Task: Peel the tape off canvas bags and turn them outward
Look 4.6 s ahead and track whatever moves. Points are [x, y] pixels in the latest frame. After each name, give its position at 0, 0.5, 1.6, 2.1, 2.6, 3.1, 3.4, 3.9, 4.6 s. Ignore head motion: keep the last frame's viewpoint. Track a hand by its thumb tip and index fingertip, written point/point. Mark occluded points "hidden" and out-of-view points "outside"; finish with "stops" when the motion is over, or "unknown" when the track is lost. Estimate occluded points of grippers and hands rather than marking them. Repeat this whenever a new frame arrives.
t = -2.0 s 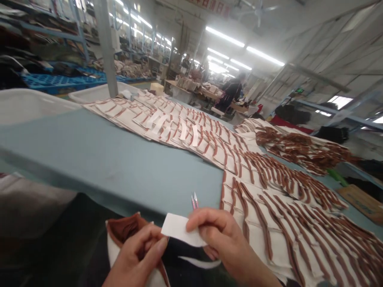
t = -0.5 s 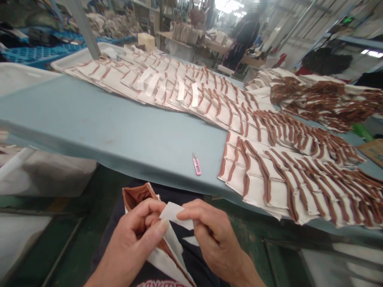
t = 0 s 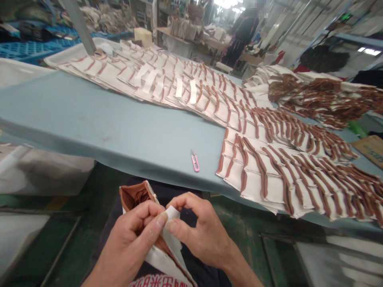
cream canvas bag with brown lining: [153, 231] [146, 226] [133, 233] [141, 231] [144, 225] [145, 220] [146, 216] [144, 219] [139, 224]
white tape strip: [172, 217] [167, 225] [152, 246] [156, 230] [155, 226] [157, 220] [159, 217] [155, 226] [153, 261]
left hand: [167, 210]/[161, 232] [121, 200]/[131, 227] [136, 225]/[127, 252] [146, 210]/[119, 243] [148, 206]/[120, 239] [146, 208]/[140, 231] [152, 213]/[155, 218] [144, 217]/[147, 228] [140, 227]/[144, 245]
right hand: [167, 221]/[170, 214] [160, 211]/[165, 220] [147, 233]/[151, 244] [153, 218]/[159, 225] [154, 214]/[158, 219] [155, 209]/[159, 217] [157, 209]/[161, 214] [150, 216]/[156, 219] [132, 238]/[153, 232]

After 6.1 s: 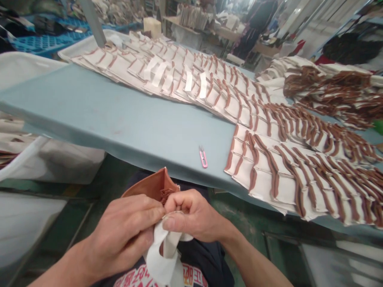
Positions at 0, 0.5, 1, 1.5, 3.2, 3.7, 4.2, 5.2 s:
cream canvas bag with brown lining: [160, 215] [169, 214] [165, 227] [165, 222] hidden [152, 232] [151, 236] [177, 247]
white tape strip: [157, 254] [172, 241] [174, 256] [160, 262] hidden [174, 266] [92, 259] hidden
left hand: [153, 219]/[166, 224] [159, 210]/[174, 203] [159, 212]/[147, 234] [177, 209]/[152, 217] unknown
right hand: [155, 237]/[171, 225] [174, 194]/[171, 213] [166, 233]/[181, 234] [157, 242]/[173, 244] unknown

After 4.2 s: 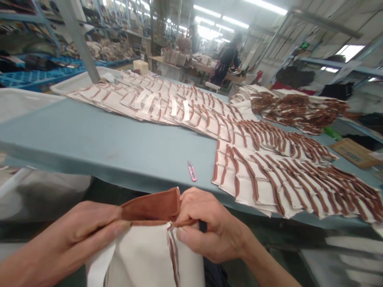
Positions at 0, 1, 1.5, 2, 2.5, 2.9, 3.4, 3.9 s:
cream canvas bag with brown lining: [150, 243] [172, 252] [168, 250] [162, 255] [155, 259] [158, 266] [165, 260] [170, 243]
left hand: [121, 221]/[112, 241] [163, 216]/[164, 229] [166, 218]/[161, 237] [165, 223]/[149, 240] [166, 225]/[137, 241] [169, 240]/[152, 248] [162, 228]/[161, 243] [166, 212]/[171, 221]
right hand: [176, 227]/[187, 241] [174, 225]/[182, 223] [172, 226]/[182, 226] [168, 231]/[178, 228] [162, 234]/[179, 231] [157, 231]/[187, 233] [162, 244]/[180, 241] [177, 219]/[179, 224]

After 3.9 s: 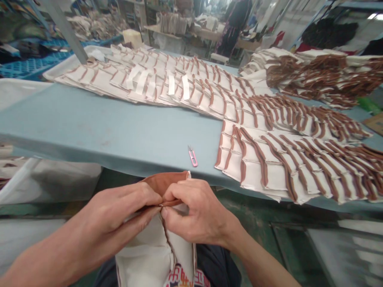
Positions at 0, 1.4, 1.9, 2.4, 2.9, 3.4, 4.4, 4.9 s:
cream canvas bag with brown lining: [158, 238] [141, 236] [138, 242] [165, 247] [173, 236] [170, 235] [157, 249] [159, 249]
left hand: [154, 205]/[160, 214] [144, 246]/[119, 270] [117, 230]/[94, 254] [121, 273]/[144, 226] [181, 216]/[165, 225] [175, 207]/[163, 218] [124, 230]/[148, 232] [139, 217]/[155, 216]
right hand: [168, 211]/[171, 216] [153, 249]/[152, 254] [157, 238]/[173, 222] [145, 255]/[169, 234] [169, 227]/[184, 218] [177, 207]/[184, 212] [157, 233]/[167, 227] [162, 217]/[166, 216]

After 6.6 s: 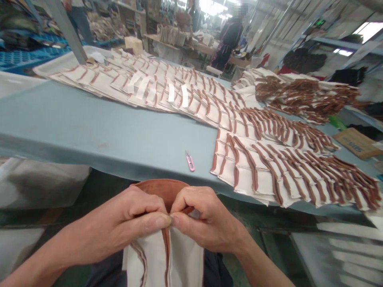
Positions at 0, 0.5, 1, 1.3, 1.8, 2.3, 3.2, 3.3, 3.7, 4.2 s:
cream canvas bag with brown lining: [164, 243] [165, 237] [152, 244] [177, 244] [168, 238] [167, 239] [153, 248] [152, 249] [158, 243] [154, 223]
right hand: [167, 216]/[178, 227] [177, 198]/[184, 206] [187, 216]/[192, 228] [178, 223]/[183, 228] [161, 246]/[178, 222] [158, 237]/[178, 223] [155, 223]/[169, 224] [155, 225]/[168, 226] [152, 216]/[155, 206] [171, 212]/[167, 220]

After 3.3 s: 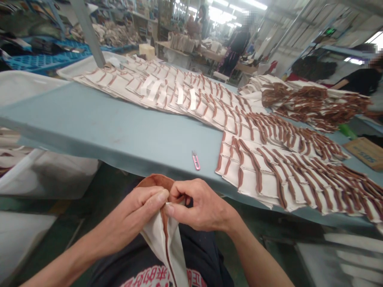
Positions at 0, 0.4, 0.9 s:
cream canvas bag with brown lining: [164, 230] [169, 226] [164, 211]
left hand: [169, 192]/[150, 215] [168, 206]/[153, 225] [171, 197]/[167, 212]
right hand: [166, 210]/[178, 212] [163, 203]/[166, 195] [179, 203]/[175, 210]

